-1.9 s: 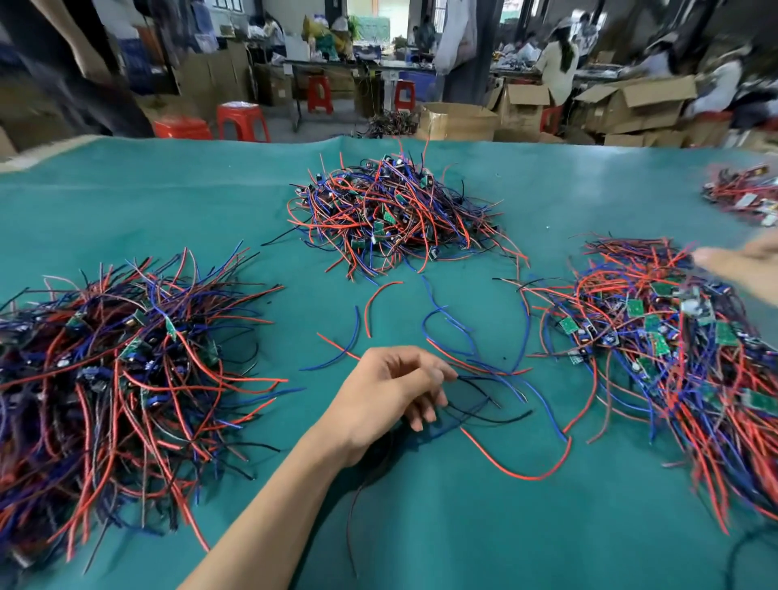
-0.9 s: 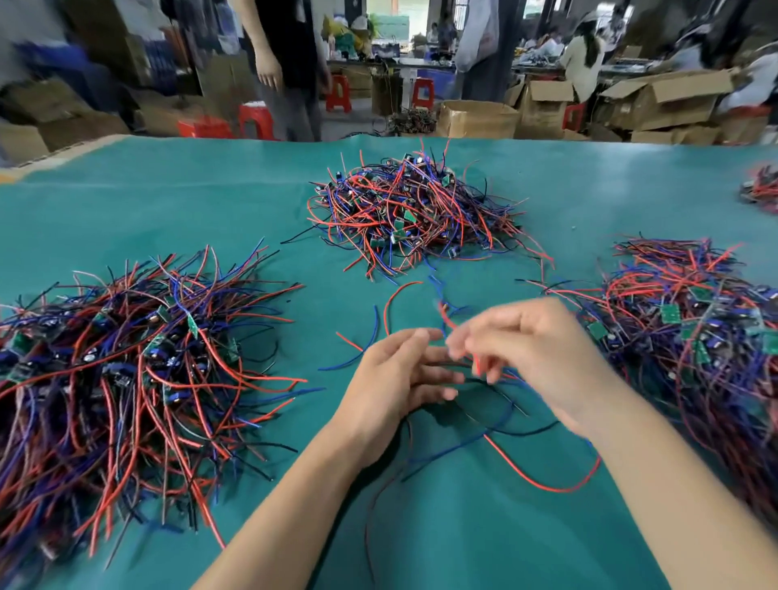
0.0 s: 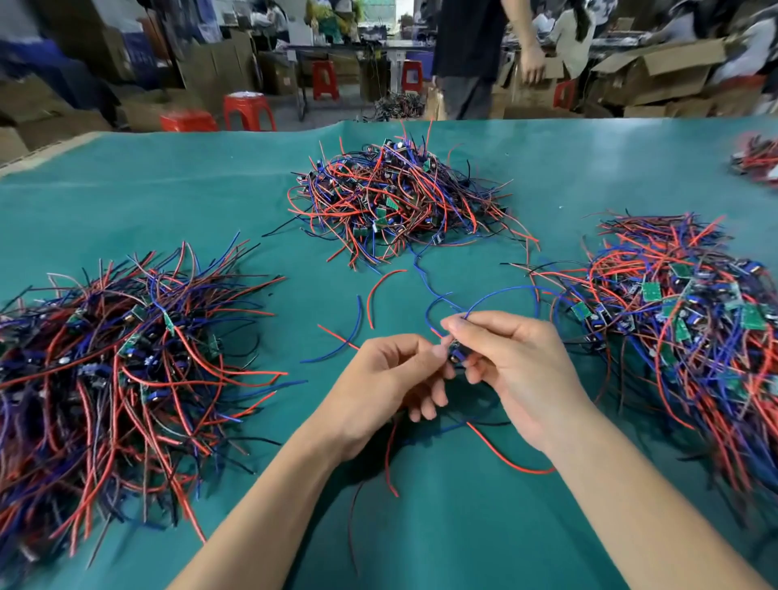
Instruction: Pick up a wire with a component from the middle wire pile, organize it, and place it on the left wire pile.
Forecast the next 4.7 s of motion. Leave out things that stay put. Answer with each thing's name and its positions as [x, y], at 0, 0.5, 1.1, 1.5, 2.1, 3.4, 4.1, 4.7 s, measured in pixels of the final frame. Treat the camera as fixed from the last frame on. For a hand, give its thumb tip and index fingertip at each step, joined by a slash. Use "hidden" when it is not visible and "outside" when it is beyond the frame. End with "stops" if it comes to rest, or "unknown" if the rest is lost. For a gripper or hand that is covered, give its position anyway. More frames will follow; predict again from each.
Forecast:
small circuit board with red and blue wires: [455, 349] [439, 331] [547, 276] [723, 235] hidden hidden hidden hidden
wavy blue wire: [425, 277] [425, 277] [425, 277] [425, 277] [425, 277] [435, 290] [435, 290] hidden
left hand: [447, 348]/[451, 376] [429, 337]/[435, 360] [439, 364]/[448, 386] [430, 353]/[440, 366] [428, 354]/[437, 360] [431, 352]/[431, 324] [426, 355]/[433, 343] [422, 355]/[429, 344]
right hand: [451, 327]/[445, 331] [596, 277]/[594, 287] [536, 273]/[535, 280] [692, 204]/[730, 244] [408, 254]/[422, 229] [420, 262]/[422, 236] [421, 268]/[419, 263] [386, 264]/[404, 267]

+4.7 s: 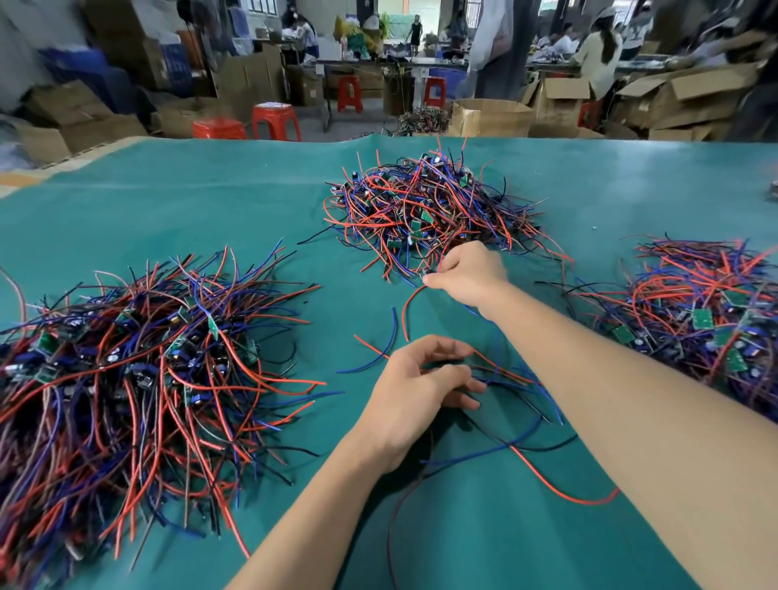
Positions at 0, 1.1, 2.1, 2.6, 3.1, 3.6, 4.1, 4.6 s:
small circuit board with red and dark wires: [435, 275] [462, 344] [548, 301] hidden hidden hidden hidden hidden
thin reddish-brown wire: hidden hidden hidden hidden [432, 262] [501, 305] [477, 339] [489, 338]
left hand: [462, 373]/[469, 362] [454, 346]/[458, 364] [460, 358]/[470, 352] [461, 370]/[468, 358] [458, 368]/[465, 351] [451, 343]/[466, 345] [469, 357]/[471, 342] [470, 369]/[478, 342]
right hand: [420, 278]/[438, 281] [469, 326]/[478, 325] [536, 286]/[535, 281] [481, 293]/[460, 291] [428, 272]/[433, 271] [497, 346]/[491, 334] [471, 333]/[470, 342] [432, 276]/[434, 263]

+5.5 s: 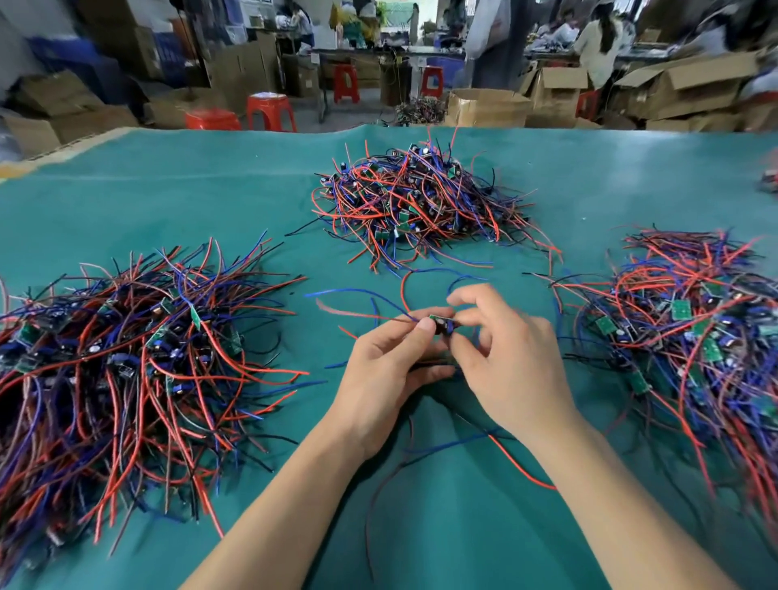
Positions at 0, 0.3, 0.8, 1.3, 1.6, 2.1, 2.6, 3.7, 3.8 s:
small circuit board with red, black and blue wires: [442, 326] [441, 316] [438, 311] [471, 311] [444, 340] [448, 372] [454, 378] [456, 348] [470, 331]
left hand: [429, 318]/[453, 314] [429, 319]/[448, 310] [423, 321]/[432, 321] [441, 343]/[452, 311] [467, 348]/[467, 354] [456, 359]/[470, 380] [469, 369]/[474, 391] [461, 364]/[460, 350] [459, 362]/[463, 361]
right hand: [454, 335]/[450, 306] [459, 319]/[478, 303] [449, 316]/[431, 317] [478, 291]/[467, 286] [441, 323]/[433, 318] [478, 301]/[484, 307] [573, 277]/[568, 289] [450, 345]/[458, 326] [464, 326]/[474, 307]

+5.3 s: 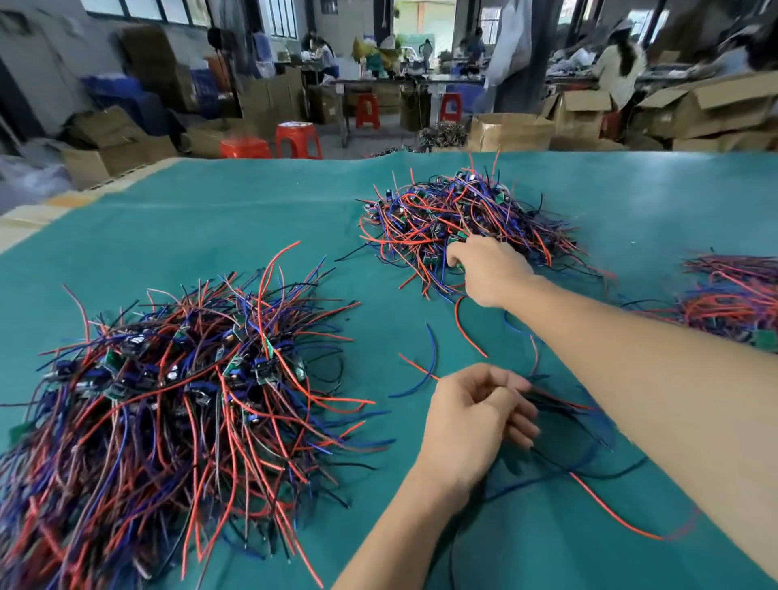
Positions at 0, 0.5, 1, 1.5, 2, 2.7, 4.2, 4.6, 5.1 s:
small circuit board with red, black and blue wires: [457, 247] [560, 287] [522, 366] [522, 382] [514, 375] [518, 371] outside hidden hidden
left hand: [505, 398]/[527, 392] [494, 377]/[502, 362] [504, 369]/[523, 375] [510, 372]/[525, 381] [502, 369]/[501, 369] [504, 370]/[507, 374] [485, 358]/[506, 365] [494, 361]/[515, 371] [500, 365]/[521, 370]
right hand: [479, 274]/[455, 265] [546, 300]/[555, 282] [508, 380]/[518, 352] [504, 393]/[507, 357] [521, 370]/[532, 356] [618, 331]/[616, 331] outside [660, 235]/[642, 217] [461, 278]/[464, 254]

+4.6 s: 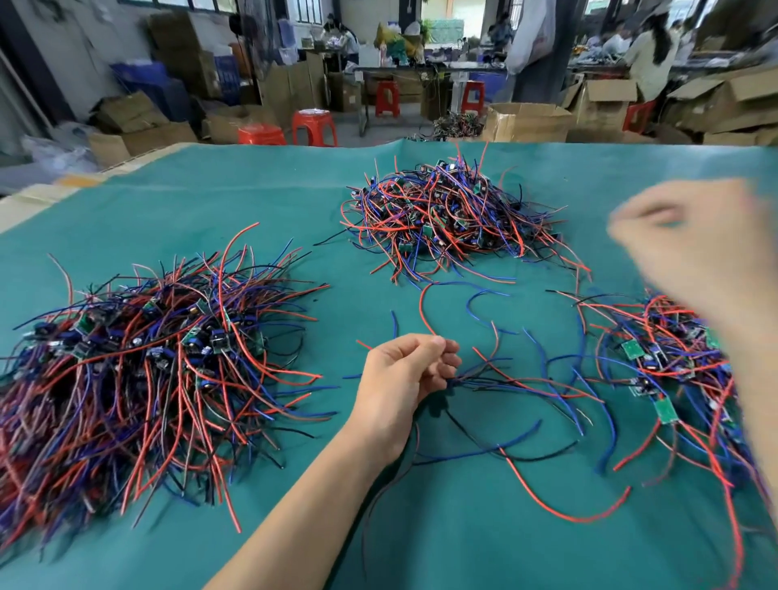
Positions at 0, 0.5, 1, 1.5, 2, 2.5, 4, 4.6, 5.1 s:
small circuit board with long red wire and blue wires: hidden hidden hidden [436, 253] [440, 262] [425, 329] [475, 347] [490, 356] [464, 341]
left hand: [440, 343]/[457, 353] [444, 347]/[462, 353] [436, 337]/[453, 339] [440, 362]/[452, 346] [437, 359]/[449, 345] [435, 334]/[454, 349] [460, 345]/[487, 378] [479, 356]/[490, 397] [456, 344]/[479, 372]
right hand: [600, 224]/[582, 206] [430, 265]/[438, 242] [462, 319]/[456, 327] [433, 288]/[438, 265] [464, 282]/[462, 289] [451, 378]/[451, 393] [488, 334]/[484, 349] [601, 291]/[593, 300] [474, 323]/[471, 358]

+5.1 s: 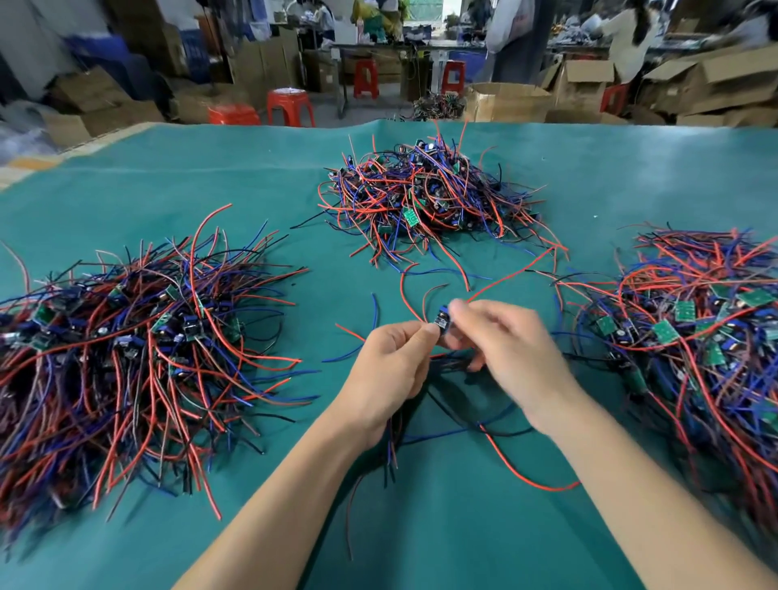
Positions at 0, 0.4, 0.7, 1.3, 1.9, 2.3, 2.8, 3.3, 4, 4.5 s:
small circuit board with long red wire and blue wires: [444, 320] [462, 305] [562, 259] [157, 319] stops
small circuit board with red and blue wires: hidden hidden hidden hidden hidden hidden hidden hidden [415, 252] [432, 332]
left hand: [436, 323]/[458, 350] [441, 334]/[461, 358] [452, 351]/[469, 375] [447, 369]/[448, 393] [450, 359]/[467, 386] [453, 358]/[474, 375] [450, 358]/[471, 375] [451, 357]/[472, 374] [447, 351]/[465, 361] [424, 320]/[438, 337]
right hand: [454, 302]/[451, 337] [450, 309]/[452, 327] [556, 256]/[552, 269] [210, 216]/[249, 272] [374, 257]/[383, 255] [399, 266]/[394, 251] [389, 258]/[384, 238] [413, 267]/[414, 259] [429, 257]/[413, 255] [436, 343]/[423, 314]

